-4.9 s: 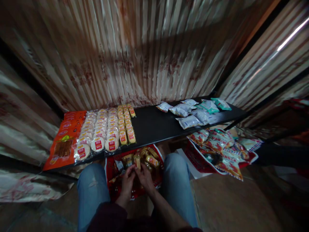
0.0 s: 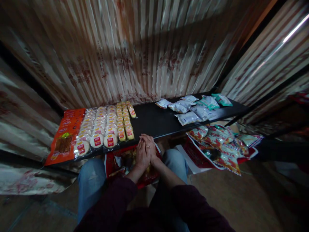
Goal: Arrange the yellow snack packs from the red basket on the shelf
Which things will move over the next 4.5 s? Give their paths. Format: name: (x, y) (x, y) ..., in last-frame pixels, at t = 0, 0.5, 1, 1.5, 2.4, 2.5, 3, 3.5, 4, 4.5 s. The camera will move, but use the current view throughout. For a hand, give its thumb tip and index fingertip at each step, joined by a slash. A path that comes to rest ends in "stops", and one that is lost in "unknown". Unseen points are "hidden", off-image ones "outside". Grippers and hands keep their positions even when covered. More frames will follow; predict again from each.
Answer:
yellow snack pack with red label: hidden hidden hidden (140, 154) (135, 155) (134, 155) (133, 163) (134, 158) stops
left hand: (148, 147)/(148, 141) (140, 161)/(141, 157) (135, 163)/(136, 157) (139, 157)/(138, 150) (138, 159)/(137, 157) (136, 160)/(136, 158) (133, 161)/(135, 159) (131, 159)/(129, 157) stops
right hand: (144, 144)/(139, 139) (147, 157)/(146, 149) unknown

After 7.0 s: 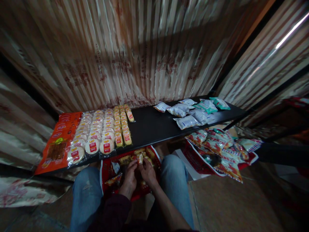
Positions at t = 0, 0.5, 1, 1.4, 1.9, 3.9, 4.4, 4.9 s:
yellow snack pack with red label: (140, 159) (147, 158) (149, 151) (143, 133) (139, 126) (132, 120) stops
left hand: (137, 165)/(137, 161) (144, 165)/(145, 162) (144, 158)/(147, 155) (143, 141)/(144, 137) (141, 132)/(142, 128) (139, 125)/(138, 120) (137, 125)/(133, 120) (138, 124)/(133, 120)
right hand: (141, 163)/(141, 159) (147, 162)/(147, 157) (150, 156)/(153, 148) (145, 138)/(146, 131) (141, 130)/(141, 124) (136, 124)/(133, 118) stops

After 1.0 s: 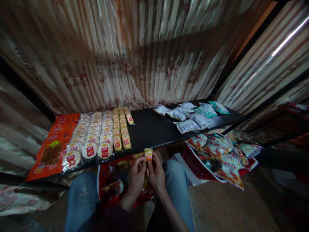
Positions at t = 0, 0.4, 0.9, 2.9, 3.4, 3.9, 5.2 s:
yellow snack pack with red label: (148, 155) (143, 137) (138, 129) (131, 121) stops
left hand: (144, 164)/(146, 160) (142, 146)/(144, 141) (141, 136)/(141, 132) (138, 128)/(137, 123) (136, 128)/(132, 123) (137, 127)/(132, 123) (142, 168)/(145, 164)
right hand: (150, 161)/(152, 152) (145, 142)/(146, 135) (141, 133)/(141, 127) (135, 126)/(133, 121) (134, 126)/(131, 121) (134, 126)/(131, 122) (139, 161)/(135, 150)

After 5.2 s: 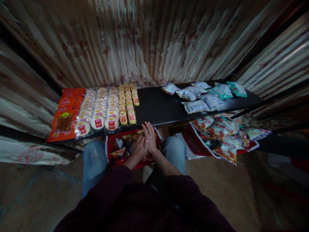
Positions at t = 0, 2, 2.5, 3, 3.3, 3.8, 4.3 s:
yellow snack pack with red label: hidden hidden hidden (139, 136) (147, 148) (138, 147) (135, 143)

